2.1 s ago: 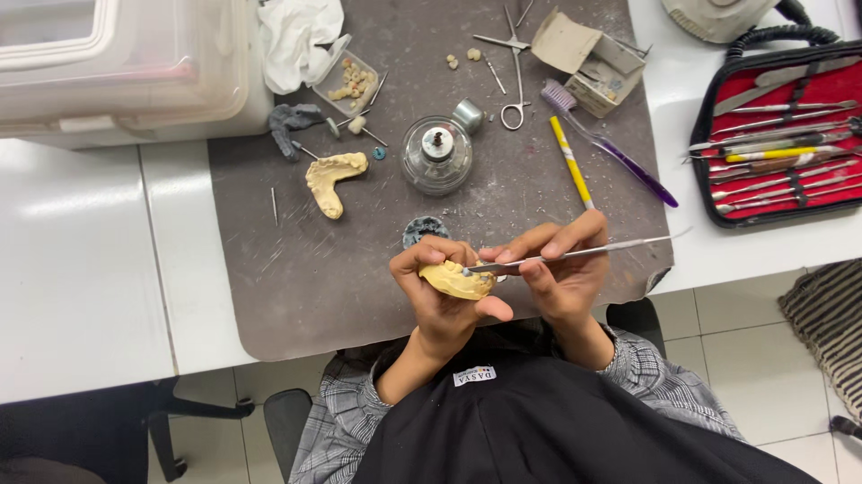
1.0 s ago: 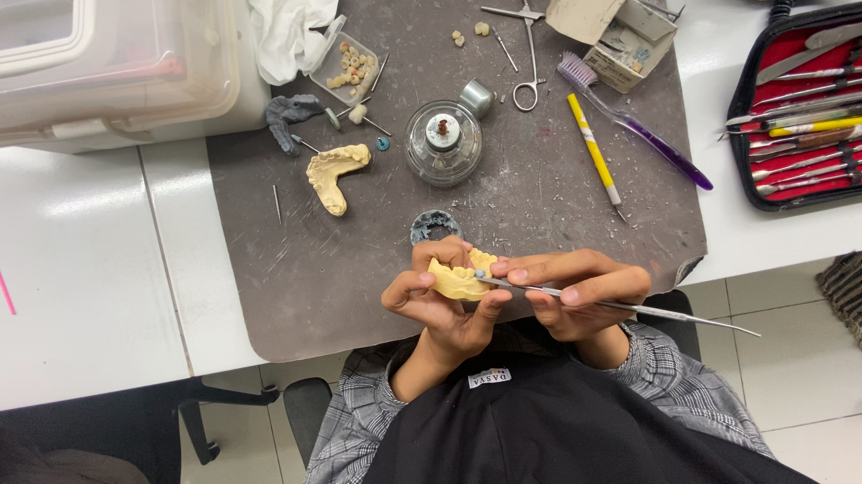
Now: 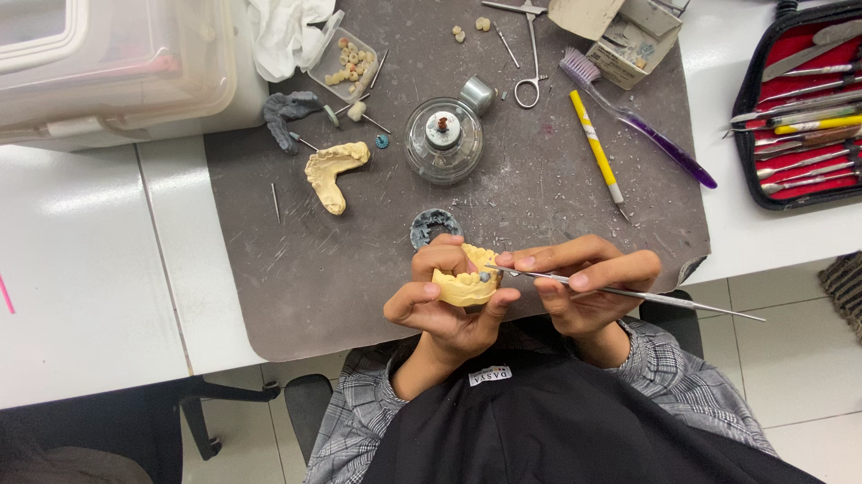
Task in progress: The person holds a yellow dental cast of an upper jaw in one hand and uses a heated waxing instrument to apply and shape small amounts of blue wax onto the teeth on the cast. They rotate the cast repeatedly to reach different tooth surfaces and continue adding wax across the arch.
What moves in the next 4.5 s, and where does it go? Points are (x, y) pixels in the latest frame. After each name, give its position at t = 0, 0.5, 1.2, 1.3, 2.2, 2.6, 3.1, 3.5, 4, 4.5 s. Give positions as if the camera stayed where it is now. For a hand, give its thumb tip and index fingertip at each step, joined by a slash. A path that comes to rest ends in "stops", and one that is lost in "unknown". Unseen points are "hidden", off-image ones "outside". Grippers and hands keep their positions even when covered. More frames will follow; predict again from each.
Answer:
yellow upper-jaw dental cast: (466, 281) (463, 280) (467, 270) (464, 270) (463, 270) (463, 269) (466, 268) (464, 269) (463, 271) (479, 259)
double-ended metal waxing instrument: (625, 293) (632, 306) (627, 304) (626, 309) (622, 313) (622, 310) (625, 315) (626, 312) (629, 310) (633, 327)
left hand: (513, 294)/(437, 288) (506, 269)/(440, 303) (505, 284)/(450, 301) (503, 283)/(451, 299) (503, 282)/(450, 307) (498, 286)/(449, 308) (501, 287)/(446, 306) (500, 286)/(444, 306) (496, 294)/(442, 307) (502, 295)/(441, 292)
right hand: (546, 276)/(585, 262) (560, 292)/(591, 277) (555, 281)/(591, 270) (553, 287)/(589, 276) (549, 290)/(589, 279) (546, 288)/(584, 278) (550, 290)/(587, 282) (546, 289)/(584, 282) (555, 287)/(588, 274) (560, 301)/(598, 295)

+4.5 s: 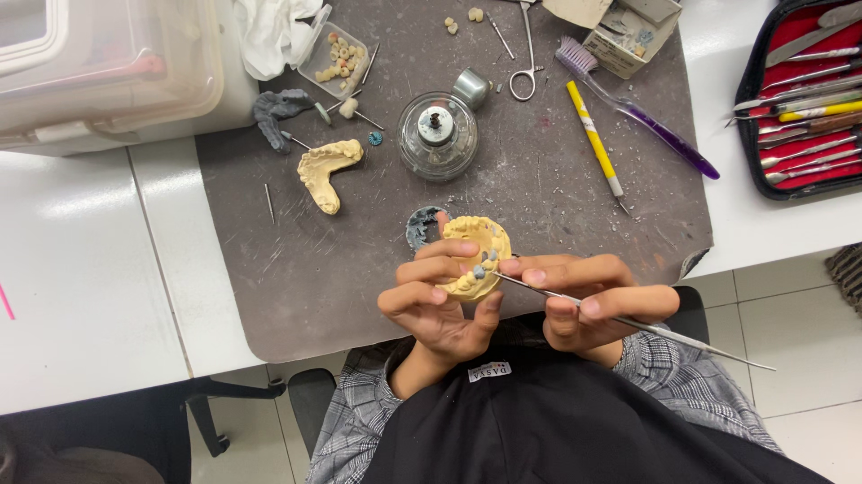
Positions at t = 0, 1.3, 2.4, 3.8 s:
double-ended metal waxing instrument: (633, 324) (623, 333) (623, 327) (620, 339)
left hand: (499, 293)/(437, 291) (512, 282)/(469, 301) (512, 285)/(469, 306) (507, 288)/(449, 301)
right hand: (558, 298)/(598, 292) (550, 301)/(584, 296) (551, 296)/(584, 290) (530, 304)/(565, 298)

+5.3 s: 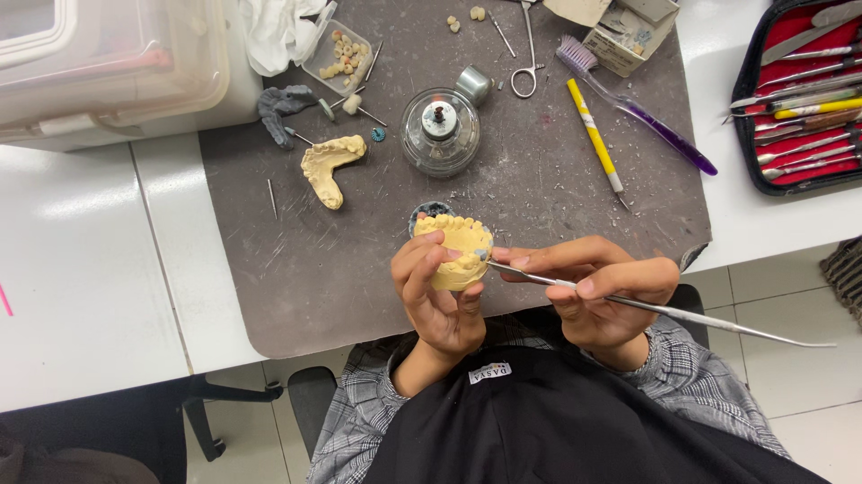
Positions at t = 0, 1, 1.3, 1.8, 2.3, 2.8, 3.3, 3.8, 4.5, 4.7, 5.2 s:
double-ended metal waxing instrument: (655, 308) (650, 302) (642, 312) (641, 311) (640, 328) (632, 327) (630, 313) (611, 334) (609, 345) (618, 312) (612, 334)
left hand: (481, 287)/(435, 252) (488, 288)/(436, 258) (490, 287)/(437, 262) (483, 286)/(432, 258) (479, 294)/(430, 260) (470, 291)/(424, 250) (468, 292)/(419, 252) (487, 298)/(429, 291) (490, 292)/(433, 301) (488, 291)/(433, 282) (473, 293)/(418, 265)
right hand: (565, 289)/(588, 269) (571, 287)/(607, 262) (556, 284)/(596, 265) (557, 285)/(597, 263) (555, 295)/(599, 278) (550, 293)/(592, 278) (547, 292)/(587, 268) (539, 295)/(575, 296) (534, 310)/(565, 304) (556, 288)/(589, 271) (528, 296)/(552, 301)

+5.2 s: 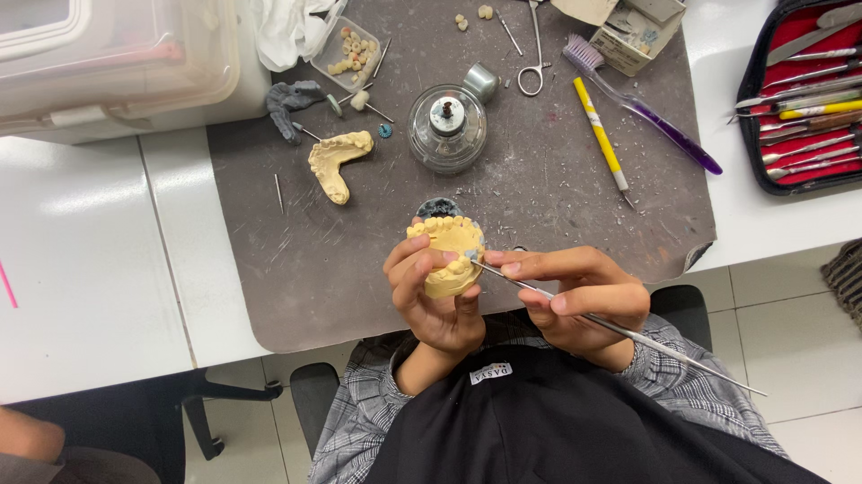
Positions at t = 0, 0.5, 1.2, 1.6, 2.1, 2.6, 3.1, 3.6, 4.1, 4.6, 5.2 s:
yellow upper-jaw dental cast: (450, 254) (458, 258) (448, 257) (449, 272) (464, 273) (467, 258) (471, 261) (481, 260) (498, 251) (500, 256) (492, 255)
double-ended metal waxing instrument: (618, 328) (632, 307) (577, 315) (606, 270) (616, 248) (637, 239) (664, 219) (695, 266) (671, 323) (645, 358) (632, 361)
left hand: (479, 289)/(424, 259) (462, 298)/(420, 236) (436, 290)/(418, 219) (437, 296)/(444, 210) (434, 296)/(474, 203) (469, 290)/(434, 214) (491, 288)/(450, 254) (513, 282)/(465, 255) (522, 271)/(486, 275) (523, 277)/(486, 278) (517, 273)/(484, 280)
right hand: (534, 291)/(558, 295) (567, 279)/(593, 266) (563, 332)/(527, 298) (567, 243)/(567, 221) (601, 198)/(576, 186) (574, 198)/(610, 185) (574, 202)/(609, 191) (599, 248)/(637, 231) (561, 281)/(609, 278) (551, 292)/(582, 303) (540, 292)/(567, 305)

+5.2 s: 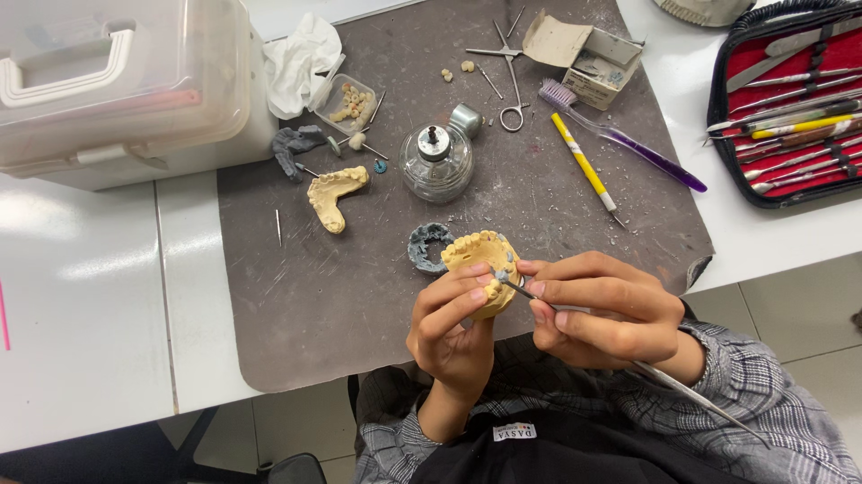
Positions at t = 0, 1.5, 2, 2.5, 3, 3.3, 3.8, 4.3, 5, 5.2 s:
yellow upper-jaw dental cast: (483, 269) (481, 278) (483, 278) (481, 276) (479, 275) (479, 276) (469, 271) (464, 269) stops
double-ended metal waxing instrument: (637, 363) (648, 361) (638, 358) (629, 368) (624, 367) (623, 367) (610, 335) (623, 397) (598, 327) (592, 311)
left hand: (511, 289)/(475, 292) (507, 299)/(470, 314) (508, 301)/(467, 309) (508, 299)/(465, 306) (507, 298)/(466, 305) (506, 297)/(465, 304) (501, 295)/(453, 300) (488, 292)/(444, 294) (487, 288)/(441, 290) (492, 284)/(444, 285)
right hand: (533, 299)/(560, 306) (535, 305)/(561, 312) (539, 313)/(567, 312) (526, 314)/(553, 320) (522, 313)/(548, 318) (522, 313)/(547, 318) (530, 301)/(561, 295) (531, 362)/(548, 359) outside/(538, 451) (524, 280)/(560, 275)

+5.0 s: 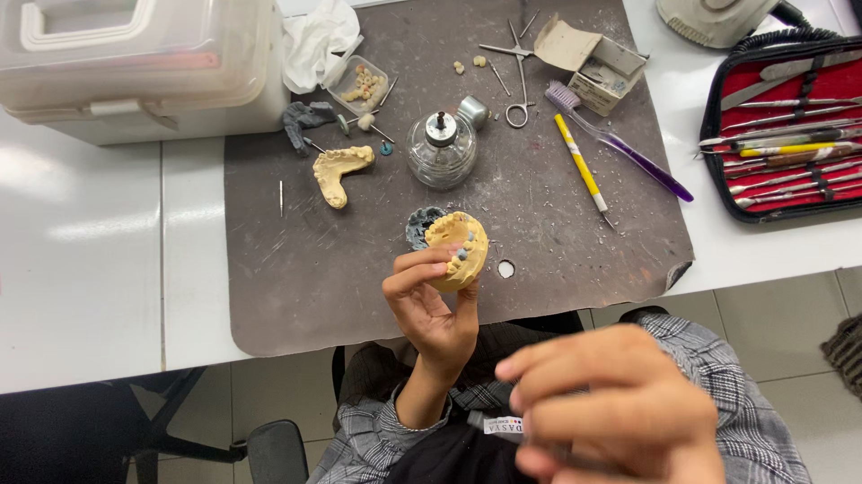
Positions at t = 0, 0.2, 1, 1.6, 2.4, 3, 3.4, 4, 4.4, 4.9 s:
double-ended metal waxing instrument: (581, 311) (577, 297) (555, 309) (572, 251) (602, 254) (627, 240) (646, 235) (595, 263) (603, 286) (608, 258)
left hand: (479, 272)/(436, 269) (484, 269)/(439, 265) (500, 280)/(443, 269) (502, 275)/(479, 287) (494, 291)/(421, 238) (485, 296)/(404, 233) (493, 305)/(416, 237) (478, 304)/(413, 228) (483, 302)/(405, 246) (484, 305)/(402, 241)
right hand: (497, 435)/(516, 403) (516, 264)/(550, 261) (518, 279)/(541, 273) (500, 261)/(519, 251) (604, 221)/(562, 230) (562, 246)/(556, 229) (572, 245)/(597, 230) (546, 269)/(565, 245) (534, 267)/(561, 250) (539, 250)/(565, 237)

